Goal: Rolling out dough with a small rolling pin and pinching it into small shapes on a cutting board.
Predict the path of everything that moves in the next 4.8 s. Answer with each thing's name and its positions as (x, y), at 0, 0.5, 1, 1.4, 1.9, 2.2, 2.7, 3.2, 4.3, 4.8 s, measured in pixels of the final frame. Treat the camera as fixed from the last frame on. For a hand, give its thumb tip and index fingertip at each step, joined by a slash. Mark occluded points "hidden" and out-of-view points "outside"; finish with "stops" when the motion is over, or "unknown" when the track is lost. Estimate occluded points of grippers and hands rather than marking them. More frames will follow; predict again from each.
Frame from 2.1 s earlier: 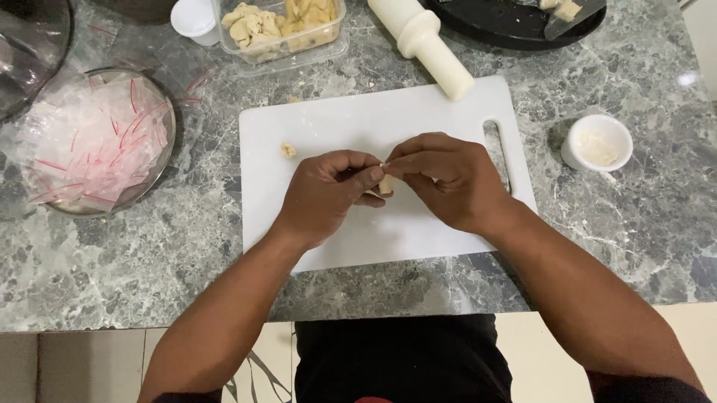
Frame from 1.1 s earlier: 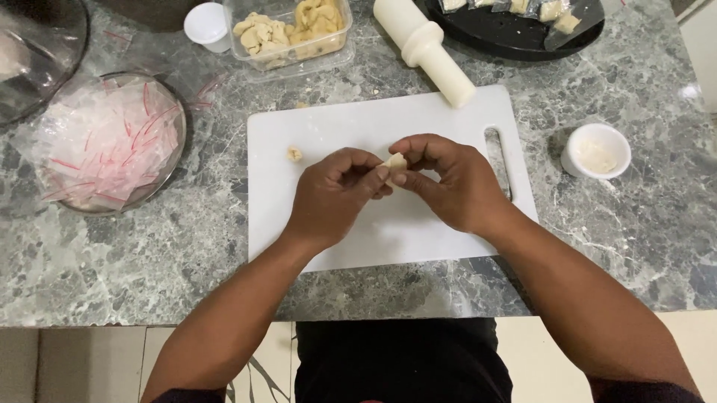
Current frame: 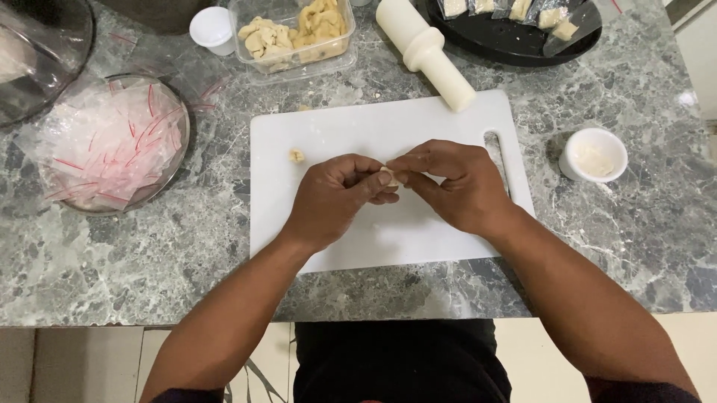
left hand: (389, 178)/(392, 176) (388, 173)/(395, 174) (388, 169)/(397, 173) (385, 169)/(395, 173) (389, 177)/(394, 176) (394, 178)/(399, 176) (392, 175)/(397, 176) (385, 176)/(388, 173) (293, 167)/(304, 146) (289, 162)/(296, 173)
right hand: (402, 172)/(388, 162) (410, 173)/(395, 171) (408, 173)/(392, 171) (405, 172)/(391, 172) (408, 173)/(401, 162) (407, 175)/(400, 163) (404, 172)/(398, 168) (398, 180)/(395, 171) (368, 252)/(377, 198) (353, 257)/(379, 194)

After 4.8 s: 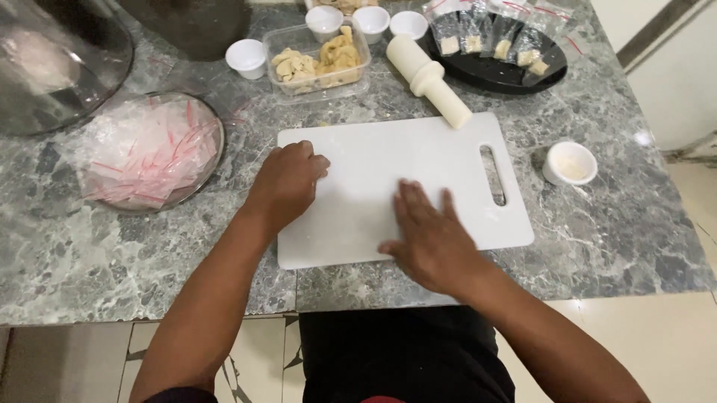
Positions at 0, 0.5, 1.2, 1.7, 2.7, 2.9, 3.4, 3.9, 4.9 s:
small clear zip bag: hidden hidden hidden hidden (332, 141) (349, 142) (368, 161) (385, 154) (383, 165)
left hand: (317, 167)/(320, 179) (317, 161)/(317, 183) (219, 139)/(219, 125) (186, 140)/(207, 123) (324, 148)/(329, 123) (337, 151)/(342, 125) (369, 177)/(372, 125) (390, 168)/(391, 141) (387, 162)/(389, 164)
right hand: (375, 249)/(395, 196) (403, 244)/(416, 199) (398, 246)/(407, 201) (399, 249)/(407, 203) (355, 167)/(342, 143) (365, 162)/(354, 145) (373, 168)/(365, 162) (388, 177)/(392, 163) (377, 190)/(389, 196)

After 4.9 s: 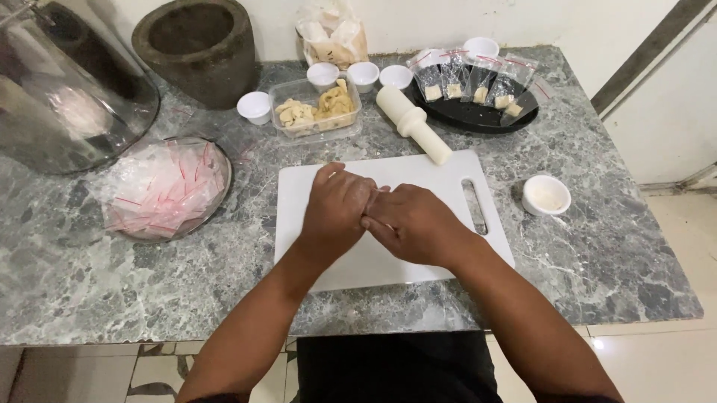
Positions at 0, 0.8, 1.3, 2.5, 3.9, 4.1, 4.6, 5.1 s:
folded square of dough: hidden hidden hidden (494, 98) (429, 97) stops
small lump of dough: (328, 204) (328, 204) (328, 204) (328, 204) (363, 193) (368, 196) (370, 195) (358, 191)
small clear zip bag: (361, 196) (335, 187) (352, 206) (495, 79) (424, 80) stops
left hand: (372, 194)/(373, 196) (361, 179)/(345, 188) (381, 224)/(376, 207) (327, 161)/(329, 164) (360, 187)/(362, 187) (361, 192)/(364, 196) (365, 193)/(373, 189) (360, 188)/(364, 181)
right hand: (361, 219)/(373, 224) (390, 221)/(389, 210) (369, 198)/(354, 205) (510, 64)/(513, 51) (364, 201)/(362, 177) (366, 198)/(365, 185) (363, 203)/(371, 186) (365, 195)/(369, 179)

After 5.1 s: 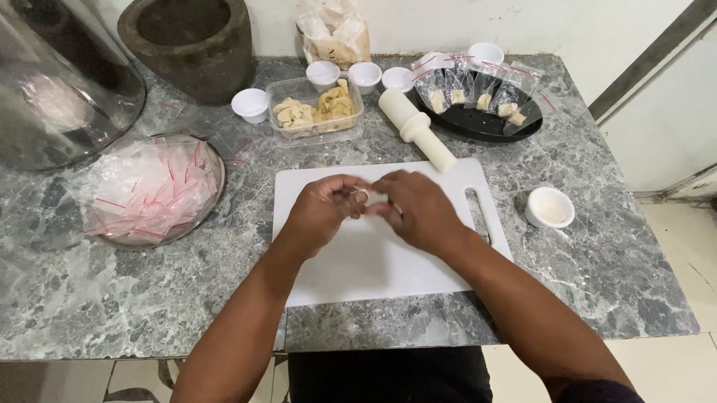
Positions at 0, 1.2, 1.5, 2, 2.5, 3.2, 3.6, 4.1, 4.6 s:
white plastic rolling pin: (416, 128) (441, 223) (439, 227) (427, 200) (417, 182) (414, 182) (427, 207) (418, 197) (432, 216)
small lump of dough: (361, 198) (373, 217) (370, 223) (369, 221) (368, 219) (366, 219) hidden hidden hidden
left hand: (365, 197)/(369, 188) (363, 213)/(367, 217) (363, 220)/(367, 220) (359, 222)/(362, 227) (361, 220)/(358, 221) (361, 220)/(358, 221) (357, 220)/(359, 219) (357, 219)/(358, 214) (362, 225)/(365, 222)
right hand: (370, 204)/(374, 186) (446, 241)/(432, 204) (380, 244)/(392, 211) (363, 216)/(375, 193) (343, 173)/(347, 159) (343, 151)/(359, 154) (372, 209)/(381, 191) (372, 162)/(371, 162) (385, 201)/(386, 211)

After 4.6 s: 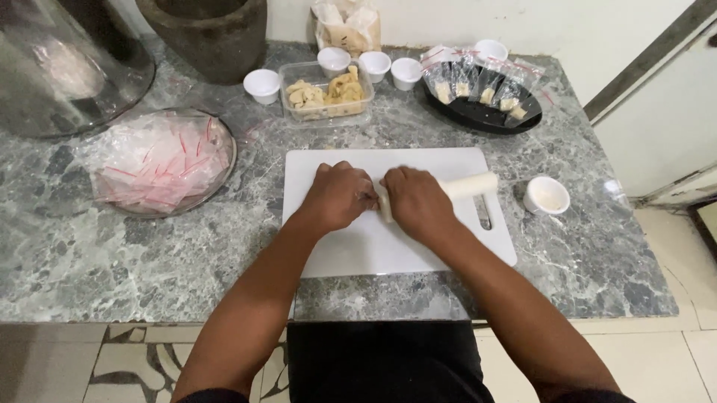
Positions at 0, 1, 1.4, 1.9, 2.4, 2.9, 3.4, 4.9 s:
white plastic rolling pin: (440, 194) (431, 172) (443, 200) (429, 167) (428, 169) (440, 204) (432, 190) (430, 199)
left hand: (371, 203)/(373, 201) (371, 202)/(370, 202) (369, 202)/(370, 201) (370, 203)/(366, 202) (367, 201)/(366, 199) (356, 184)/(356, 183) (347, 162)/(346, 166) (344, 160)/(340, 173)
right hand: (393, 180)/(393, 191) (383, 145)/(382, 149) (378, 203)/(390, 183) (356, 140)/(364, 126) (364, 141)/(375, 128) (367, 209)/(389, 179) (358, 181)/(368, 157) (355, 209)/(370, 175)

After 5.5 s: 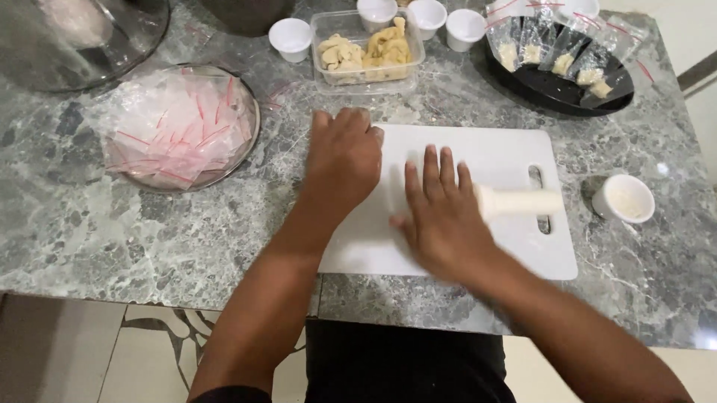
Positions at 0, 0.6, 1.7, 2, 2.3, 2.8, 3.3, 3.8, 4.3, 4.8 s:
white plastic rolling pin: (484, 201) (483, 207) (524, 211) (508, 197) (493, 161) (497, 171) (507, 207) (499, 186) (497, 192) (501, 193)
left hand: (378, 131)/(368, 155) (371, 131)/(365, 150) (425, 189)/(423, 189) (417, 200)/(418, 197) (415, 195)/(403, 203) (414, 195)/(409, 200) (417, 198)/(413, 199) stops
right hand: (393, 217)/(410, 167) (394, 221)/(410, 176) (459, 214)/(467, 195) (446, 179)/(449, 169) (427, 124)/(424, 119) (429, 134)/(431, 121) (439, 194)/(447, 163) (431, 159)/(436, 155) (436, 165)/(438, 158) (437, 168)/(439, 162)

